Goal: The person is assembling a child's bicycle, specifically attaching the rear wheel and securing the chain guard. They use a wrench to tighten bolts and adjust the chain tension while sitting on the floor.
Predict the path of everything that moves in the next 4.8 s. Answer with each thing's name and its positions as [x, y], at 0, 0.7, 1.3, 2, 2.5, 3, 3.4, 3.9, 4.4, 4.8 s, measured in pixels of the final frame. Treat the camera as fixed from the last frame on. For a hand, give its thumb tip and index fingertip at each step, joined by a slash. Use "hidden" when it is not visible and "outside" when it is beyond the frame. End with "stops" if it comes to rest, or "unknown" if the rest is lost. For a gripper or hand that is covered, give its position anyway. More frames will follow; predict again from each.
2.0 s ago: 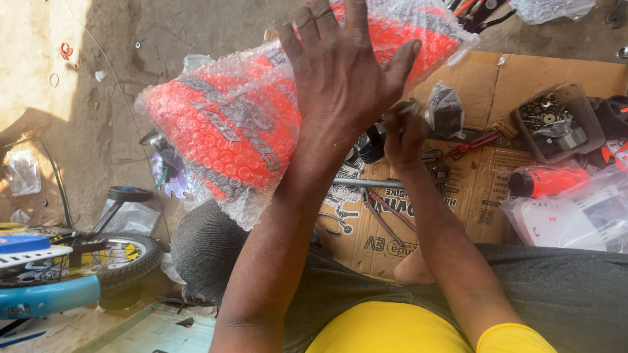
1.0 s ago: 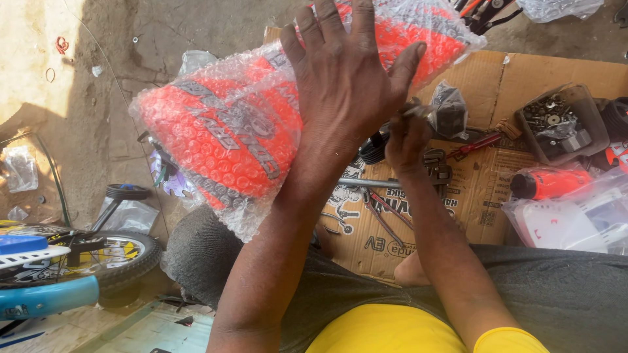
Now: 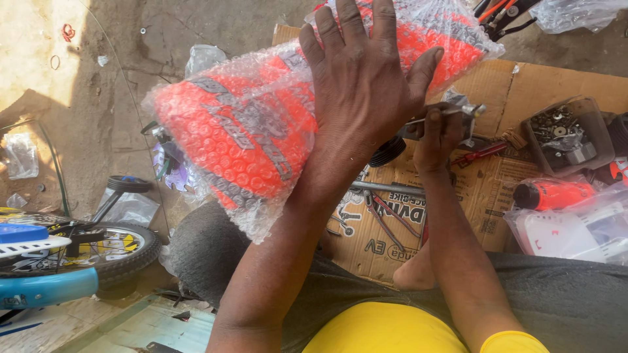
orange child's bicycle with bubble-wrapped seat: [302, 86] [299, 93] [300, 90] [302, 92] [303, 90] [299, 88] [337, 69] [339, 59] [329, 68] [300, 53]
silver ring wrench: [444, 113] [450, 98] [427, 110] [454, 104] [453, 94] [446, 101] [437, 93] [435, 89] [429, 98] [419, 90]
left hand: [431, 54]/outside [431, 59]/outside [426, 55]/outside [428, 55]/outside [429, 56]/outside [423, 54]/outside [405, 159]/[413, 140] [372, 134]/[367, 114] [375, 127]/[375, 113] [366, 127]/[355, 114]
right hand: [430, 112]/[422, 113] [431, 89]/[424, 96] [409, 107]/[410, 112] [444, 94]/[436, 100] [432, 94]/[429, 96] [440, 95]/[432, 101] [431, 88]/[426, 92] [421, 90]/[419, 99] [412, 116]/[413, 112] [394, 105]/[392, 101]

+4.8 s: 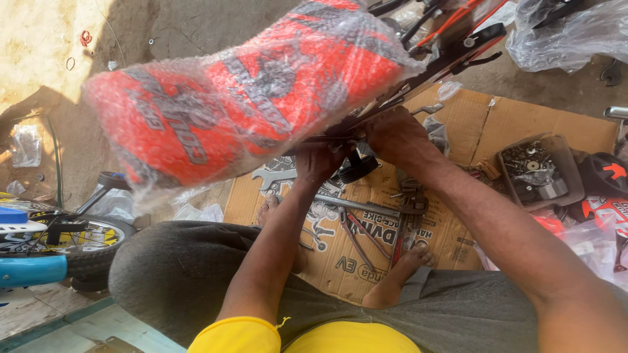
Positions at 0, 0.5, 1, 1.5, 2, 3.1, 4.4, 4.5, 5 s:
orange child's bicycle with bubble-wrapped seat: [285, 76] [283, 59] [270, 49] [265, 45] [268, 69] [274, 76] [274, 73] [275, 76] [266, 86]
silver ring wrench: [400, 120] [400, 111] [399, 104] [400, 96] [381, 140] [406, 115] [385, 149] [412, 119] [404, 128]
left hand: [349, 151]/[341, 137] [339, 128]/[321, 112] [328, 116]/[319, 108] [333, 120]/[318, 110] [327, 131]/[322, 131] [333, 138]/[328, 138] [334, 141]/[329, 140] [335, 140]/[329, 140] [333, 147]/[329, 148]
right hand: [376, 132]/[375, 129] [367, 115]/[370, 117] [363, 120]/[370, 117] [358, 128]/[366, 113] [362, 143]/[370, 142] [373, 137]/[384, 133] [371, 151]/[387, 148] [373, 144]/[388, 140] [377, 153]/[382, 152]

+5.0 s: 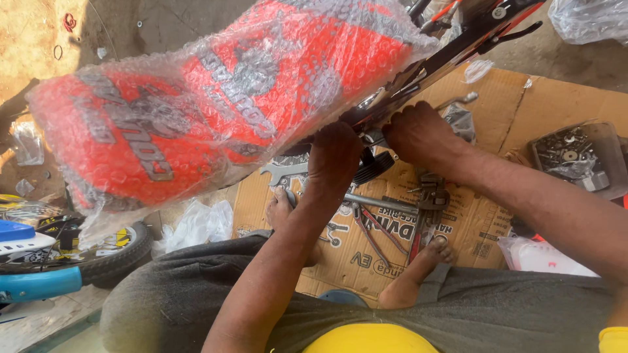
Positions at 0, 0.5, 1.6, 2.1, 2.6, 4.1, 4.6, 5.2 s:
orange child's bicycle with bubble-wrapped seat: [267, 78] [280, 62] [276, 61] [261, 82] [268, 74] [261, 69] [273, 59] [259, 85]
silver ring wrench: [424, 116] [368, 168] [421, 101] [396, 136] [419, 101] [386, 133] [416, 103] [383, 136]
right hand: [392, 145]/[398, 143] [368, 180]/[370, 180] [415, 117]/[421, 109] [377, 146]/[388, 141] [384, 129]/[392, 123] [377, 139]/[383, 135] [383, 128]/[395, 131] [381, 136]/[388, 135]

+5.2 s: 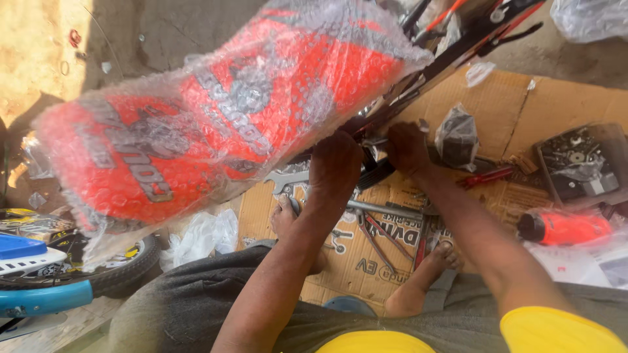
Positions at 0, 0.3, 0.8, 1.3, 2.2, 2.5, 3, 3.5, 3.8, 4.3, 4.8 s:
orange child's bicycle with bubble-wrapped seat: [260, 93] [267, 75] [268, 87] [263, 74] [267, 73] [275, 63] [269, 80] [250, 111] [287, 113] [311, 103] [279, 180]
silver ring wrench: [387, 138] [410, 138] [422, 111] [403, 139] [394, 141] [416, 103] [428, 96] [390, 147] [394, 150] [436, 128] [428, 140]
left hand: [346, 146]/[341, 149] [344, 137]/[338, 138] [346, 143]/[342, 142] [344, 134]/[336, 134] [345, 136]/[339, 136] [346, 131]/[340, 131] [346, 140]/[340, 137] [345, 156]/[340, 157] [367, 159]/[361, 161] [368, 154]/[365, 153] [363, 189]/[360, 185]
right hand: [384, 139]/[391, 137] [402, 142]/[413, 139] [395, 130]/[406, 127] [396, 144]/[411, 141] [389, 147]/[400, 143] [399, 121]/[416, 124] [429, 108]/[433, 113] [396, 140]/[392, 132] [388, 158]/[383, 152] [409, 146]/[411, 142] [428, 147]/[424, 145]

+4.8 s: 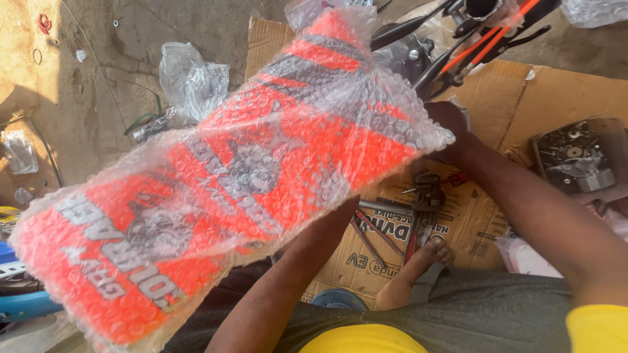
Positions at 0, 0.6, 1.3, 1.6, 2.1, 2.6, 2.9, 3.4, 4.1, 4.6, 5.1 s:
orange child's bicycle with bubble-wrapped seat: [260, 172] [268, 96] [281, 93] [285, 87] [286, 80] [282, 77] [281, 89] [283, 89] [255, 135] [259, 124] [295, 110]
silver ring wrench: [417, 128] [408, 142] [417, 139] [419, 146] [501, 155] [431, 135] [433, 131] [426, 132] [430, 139] [392, 150] [433, 134]
black part in a clear plastic bag: [460, 116] [460, 116] [460, 116] [460, 116] [513, 161] [525, 167] stops
left hand: [349, 180]/[346, 175] [347, 146]/[341, 145] [358, 155]/[353, 153] [358, 152]/[350, 148] [359, 149]/[345, 142] [354, 146]/[346, 143] [356, 151]/[348, 148] [359, 151]/[350, 149] [347, 173]/[344, 168] [349, 166]/[346, 168] [362, 164]/[358, 164]
right hand: [418, 134]/[414, 131] [405, 153]/[408, 149] [397, 156]/[401, 158] [442, 160]/[445, 156] [500, 162]/[496, 157] [417, 145]/[424, 148] [410, 141]/[416, 145] [409, 142]/[417, 148] [433, 142]/[435, 145] [386, 153]/[390, 151] [401, 157]/[405, 151]

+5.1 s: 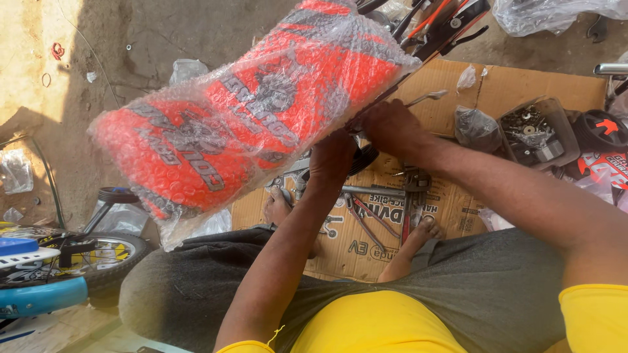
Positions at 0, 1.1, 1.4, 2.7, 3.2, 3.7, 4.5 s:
orange child's bicycle with bubble-wrapped seat: [283, 98] [260, 120] [285, 108] [258, 180] [263, 129] [278, 98] [256, 185]
silver ring wrench: [400, 107] [382, 132] [401, 106] hidden [376, 130] [403, 103] hidden
left hand: [343, 143]/[340, 145] [340, 146]/[336, 149] [345, 143]/[341, 140] [350, 172]/[333, 172] [355, 155]/[335, 156] [345, 142]/[340, 146] [338, 165]/[334, 168]
right hand: [376, 129]/[379, 125] [383, 145]/[377, 145] [372, 124]/[372, 121] [415, 119]/[418, 116] [380, 131]/[377, 130] [375, 127]/[378, 126] [386, 105]/[379, 104]

